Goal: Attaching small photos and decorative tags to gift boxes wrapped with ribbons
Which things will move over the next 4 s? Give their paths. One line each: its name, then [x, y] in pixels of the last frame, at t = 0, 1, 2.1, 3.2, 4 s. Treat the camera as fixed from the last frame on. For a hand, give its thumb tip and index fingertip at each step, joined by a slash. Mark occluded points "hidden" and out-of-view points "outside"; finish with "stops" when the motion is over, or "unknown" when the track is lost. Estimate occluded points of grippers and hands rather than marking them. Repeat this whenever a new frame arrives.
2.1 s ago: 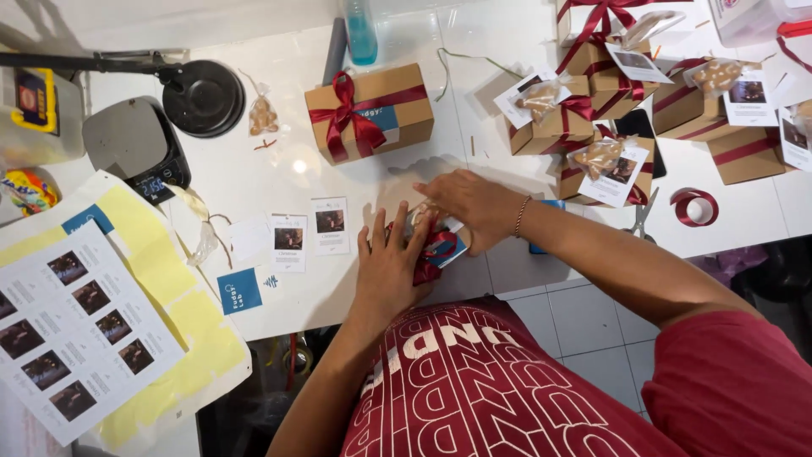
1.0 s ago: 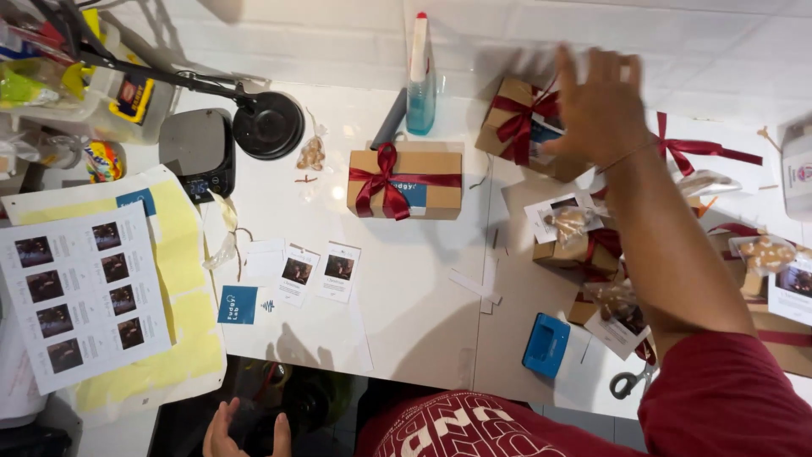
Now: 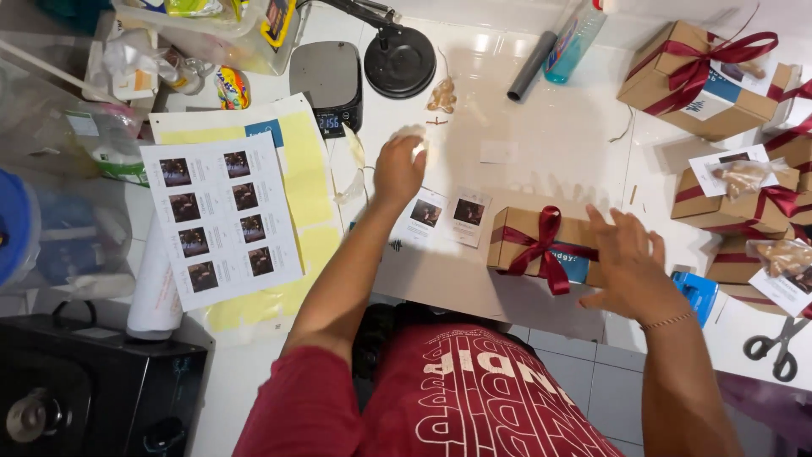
cookie in a small clear bag: [443, 95] [450, 102] [334, 264] [606, 262] hidden
small white photo tag: [467, 218] [467, 218] [475, 207] [634, 287] [611, 265]
left hand: [424, 151]/[420, 139] [454, 116]/[447, 111] [336, 262]/[338, 255] [633, 279]/[620, 259] [584, 255]/[585, 245]
right hand: [579, 304]/[589, 212] [517, 241]/[518, 213] [501, 199]/[496, 191] [629, 238]/[622, 239] [631, 262]/[630, 274]

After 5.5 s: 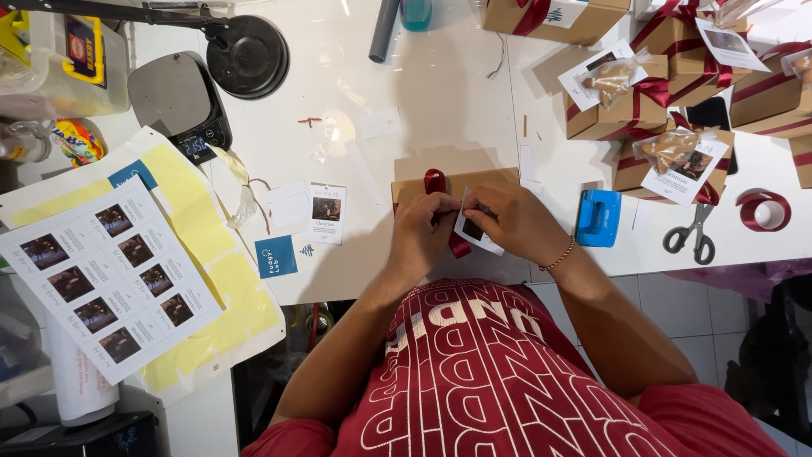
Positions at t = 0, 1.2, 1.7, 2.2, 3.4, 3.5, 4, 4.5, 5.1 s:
small white photo tag: [477, 227] [446, 214] hidden hidden hidden hidden hidden hidden hidden
left hand: [451, 213]/[459, 208] [432, 201]/[432, 192] [431, 177]/[437, 172] [417, 204]/[403, 232] [435, 203]/[431, 205] [432, 203]/[430, 204] [431, 199]/[431, 207] [425, 209]/[424, 209] [437, 203]/[431, 210]
right hand: [464, 213]/[468, 214] [443, 197]/[442, 199] [441, 202]/[436, 200] [449, 189]/[445, 190] [451, 187]/[450, 186] [453, 186]/[452, 186] [453, 193]/[451, 194] [449, 202]/[451, 204] [452, 201]/[456, 203]

